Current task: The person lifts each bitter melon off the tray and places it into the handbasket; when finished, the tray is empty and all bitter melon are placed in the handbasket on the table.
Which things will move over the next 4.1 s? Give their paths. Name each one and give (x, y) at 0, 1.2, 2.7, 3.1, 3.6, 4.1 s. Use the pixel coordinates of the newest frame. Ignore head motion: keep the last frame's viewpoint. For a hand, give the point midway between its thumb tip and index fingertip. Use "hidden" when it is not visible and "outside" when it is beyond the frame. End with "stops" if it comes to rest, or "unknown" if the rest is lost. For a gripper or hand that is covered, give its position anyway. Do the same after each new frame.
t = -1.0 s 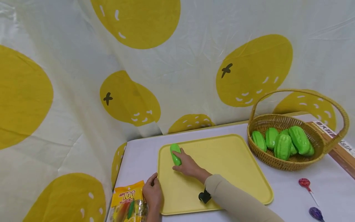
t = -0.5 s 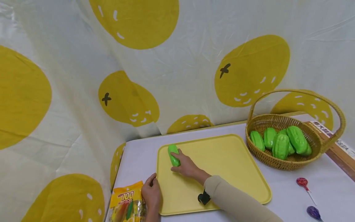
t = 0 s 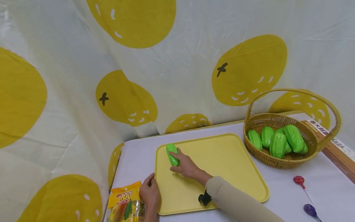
green bitter melon: (172, 155) (195, 143) (256, 131) (262, 132) (263, 132) (262, 135)
right hand: (173, 161) (197, 150) (257, 135) (263, 136) stops

